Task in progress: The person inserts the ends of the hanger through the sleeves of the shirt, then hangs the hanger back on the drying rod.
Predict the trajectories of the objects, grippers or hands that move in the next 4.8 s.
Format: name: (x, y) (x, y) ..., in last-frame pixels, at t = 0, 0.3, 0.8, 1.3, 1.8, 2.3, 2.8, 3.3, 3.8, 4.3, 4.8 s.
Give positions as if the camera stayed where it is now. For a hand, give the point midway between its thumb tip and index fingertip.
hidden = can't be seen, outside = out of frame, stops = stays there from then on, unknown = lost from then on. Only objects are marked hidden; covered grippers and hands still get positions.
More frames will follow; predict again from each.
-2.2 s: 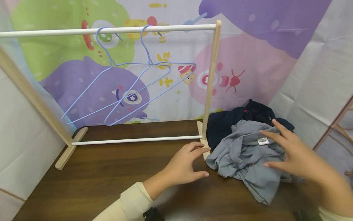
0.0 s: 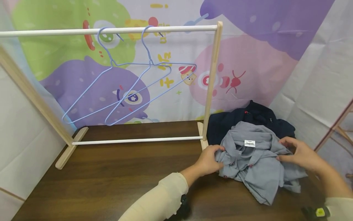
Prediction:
gray button-up shirt: (256, 160) (255, 159) (251, 158) (243, 160) (231, 159) (217, 163) (203, 164) (185, 163) (180, 164) (186, 162) (185, 164)
left hand: (219, 155) (217, 153) (213, 151) (207, 146) (196, 144) (182, 149) (168, 151) (153, 152) (149, 156) (155, 158) (156, 160)
right hand: (269, 150) (270, 149) (267, 148) (261, 147) (249, 145) (235, 146) (220, 146) (204, 145) (197, 148) (203, 147) (206, 147)

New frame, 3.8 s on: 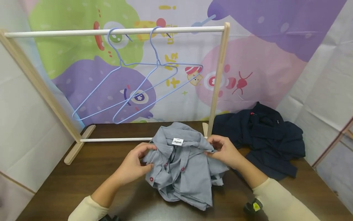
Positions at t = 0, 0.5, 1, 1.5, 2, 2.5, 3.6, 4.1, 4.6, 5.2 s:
gray button-up shirt: (185, 163) (190, 162) (190, 163) (190, 164) (188, 164) (189, 165) (188, 164) (188, 164) (189, 160) (203, 151)
left hand: (155, 155) (160, 157) (161, 159) (156, 149) (168, 138) (167, 139) (164, 135) (157, 146) (149, 129) (149, 114)
right hand: (202, 148) (208, 147) (211, 148) (218, 141) (207, 139) (211, 138) (214, 131) (222, 141) (236, 120) (253, 93)

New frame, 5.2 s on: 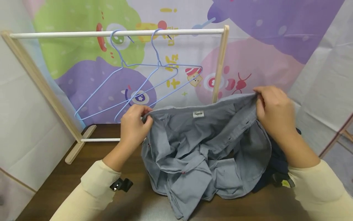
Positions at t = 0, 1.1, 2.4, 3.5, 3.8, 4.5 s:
gray button-up shirt: (203, 150) (203, 165) stops
left hand: (149, 114) (157, 136) (138, 124) (97, 95) (97, 94) (99, 96)
right hand: (251, 93) (234, 130) (233, 132) (233, 134) stops

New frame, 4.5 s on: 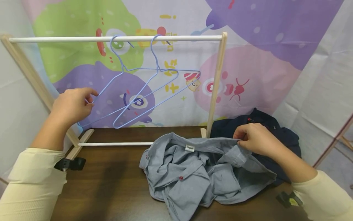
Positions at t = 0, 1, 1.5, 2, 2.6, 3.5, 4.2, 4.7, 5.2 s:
light blue wire hanger: (124, 72) (115, 69) (110, 88) (106, 104) (105, 119) (106, 137) (120, 136) (133, 137) (156, 141)
left hand: (98, 100) (89, 100) (80, 115) (78, 131) (82, 149) (88, 169) (98, 166) (106, 163) (122, 163)
right hand: (232, 140) (231, 142) (231, 142) (230, 143) (231, 143) (230, 145) (230, 145) (231, 140) (233, 133)

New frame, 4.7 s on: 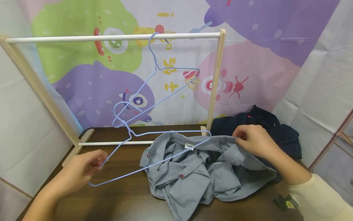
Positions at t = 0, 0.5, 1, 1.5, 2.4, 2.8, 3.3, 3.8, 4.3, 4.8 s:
light blue wire hanger: (132, 136) (155, 139) (174, 138) (191, 133) (199, 133) (200, 134) (197, 130) (198, 130) (201, 130) (204, 131)
left hand: (106, 162) (122, 162) (139, 160) (154, 149) (162, 150) (161, 149) (159, 147) (161, 146) (164, 148) (159, 145)
right hand: (230, 138) (232, 131) (229, 130) (221, 131) (211, 144) (214, 128) (215, 131) (219, 129) stops

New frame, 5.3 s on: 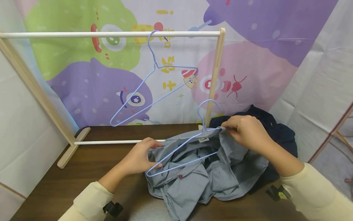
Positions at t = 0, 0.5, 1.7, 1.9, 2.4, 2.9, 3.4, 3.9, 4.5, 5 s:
light blue wire hanger: (205, 131) (205, 128) (206, 126) (205, 125) (205, 120) (205, 117) (200, 122) (198, 125) (195, 128) (200, 126)
left hand: (161, 153) (149, 142) (145, 151) (140, 150) (153, 149) (174, 163) (167, 130) (171, 129) (175, 129) (179, 132)

